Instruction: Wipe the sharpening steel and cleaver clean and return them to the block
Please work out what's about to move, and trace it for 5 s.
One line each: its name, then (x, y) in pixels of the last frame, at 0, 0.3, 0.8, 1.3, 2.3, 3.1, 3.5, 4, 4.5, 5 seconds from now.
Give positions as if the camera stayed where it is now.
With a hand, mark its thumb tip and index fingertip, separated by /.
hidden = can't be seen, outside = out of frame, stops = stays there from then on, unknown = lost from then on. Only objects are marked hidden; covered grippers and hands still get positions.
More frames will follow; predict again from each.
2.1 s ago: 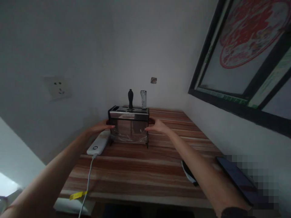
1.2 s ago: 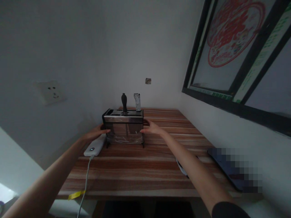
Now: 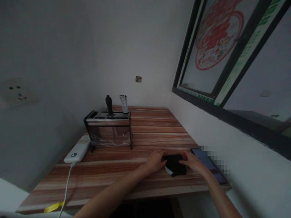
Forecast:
black and white cloth: (175, 165) (173, 166) (132, 158) (109, 164) stops
left hand: (166, 162)/(167, 155) (161, 164)/(164, 160) (122, 151)/(124, 146) (99, 160)/(101, 152) unknown
right hand: (180, 162)/(181, 158) (178, 161)/(180, 158) (142, 157)/(141, 149) (122, 159)/(118, 159) (144, 141)/(137, 145) (144, 144)/(141, 146) stops

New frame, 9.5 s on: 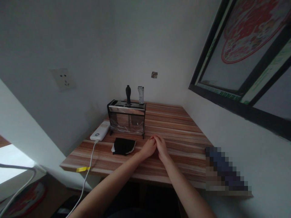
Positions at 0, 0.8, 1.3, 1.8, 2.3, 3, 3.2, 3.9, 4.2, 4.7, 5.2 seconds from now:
steel and clear plastic knife block: (127, 118) (127, 118) (127, 119) (127, 118) (136, 119) (156, 123) (158, 123) stops
black-handled sharpening steel: (128, 98) (128, 98) (128, 98) (128, 98) (138, 99) (159, 102) (161, 103) stops
left hand: (157, 142)/(161, 144) (108, 115)/(107, 107) (113, 118)/(117, 109) (113, 117)/(117, 111) (121, 117)/(124, 110) (141, 122)/(142, 113) (142, 123)/(143, 112) (142, 125)/(142, 113) (135, 122)/(136, 115) (120, 140)/(122, 137) (119, 144)/(120, 141)
right hand: (154, 136)/(152, 139) (145, 123)/(148, 117) (141, 121)/(142, 112) (141, 122)/(142, 112) (151, 123)/(151, 113) (171, 127)/(170, 118) (172, 129)/(172, 119) (172, 130)/(172, 121) (178, 129)/(180, 124) (135, 147)/(134, 144) (133, 147)/(133, 142)

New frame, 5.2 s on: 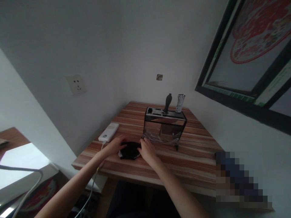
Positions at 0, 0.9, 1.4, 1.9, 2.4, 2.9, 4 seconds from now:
black and white cloth: (130, 150) (161, 161) stops
left hand: (125, 145)/(127, 143) (153, 154)/(157, 150) (152, 151)/(156, 150) (151, 153)/(155, 152) (152, 153)/(156, 153) (168, 120)/(172, 120) (168, 110)/(166, 112)
right hand: (139, 149)/(139, 144) (169, 155)/(168, 152) (169, 155)/(169, 152) (172, 155)/(169, 154) stops

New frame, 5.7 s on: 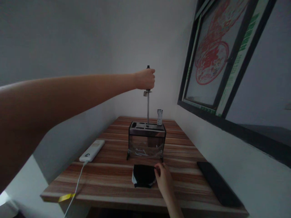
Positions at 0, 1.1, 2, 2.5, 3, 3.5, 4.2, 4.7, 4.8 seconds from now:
black and white cloth: (144, 176) (145, 176) (144, 176) (145, 180) (141, 181) (143, 182) (158, 168) (169, 154) (171, 153)
black-handled sharpening steel: (148, 98) (150, 173) (148, 168) (147, 166) (151, 167) (156, 171) (156, 175) (160, 170) (161, 169)
left hand: (147, 83)/(145, 87) (143, 197)/(137, 198) (142, 197)/(144, 192) (143, 198)/(144, 199) (143, 202)/(145, 203) (142, 205)/(146, 200) (145, 193)/(146, 194) stops
right hand: (158, 169)/(155, 168) (154, 173)/(155, 171) (156, 172)/(156, 174) (150, 187)/(148, 172) (138, 189)/(140, 177) (142, 183)/(141, 179) (158, 167)/(157, 165) (171, 150)/(171, 149) (173, 148)/(173, 147)

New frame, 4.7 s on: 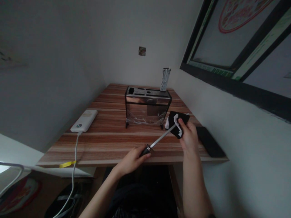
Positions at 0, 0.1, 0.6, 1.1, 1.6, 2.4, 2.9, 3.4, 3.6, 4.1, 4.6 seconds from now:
black and white cloth: (177, 123) (180, 121) (179, 119) (158, 132) (148, 137) (158, 137) (175, 124) (186, 117) (182, 118) (157, 133) (153, 138)
black-handled sharpening steel: (163, 136) (163, 136) (162, 136) (156, 138) (156, 129) (160, 135) (162, 137) (163, 137) (162, 137) (156, 134) (159, 130)
right hand: (179, 119)/(177, 118) (181, 117)/(180, 116) (182, 116)/(179, 116) (156, 132)/(155, 131) (143, 141)/(145, 134) (155, 135)/(156, 132) (172, 122)/(173, 120) (188, 114)/(184, 115) (183, 116)/(179, 118) (154, 134)/(155, 130) (147, 142)/(150, 132)

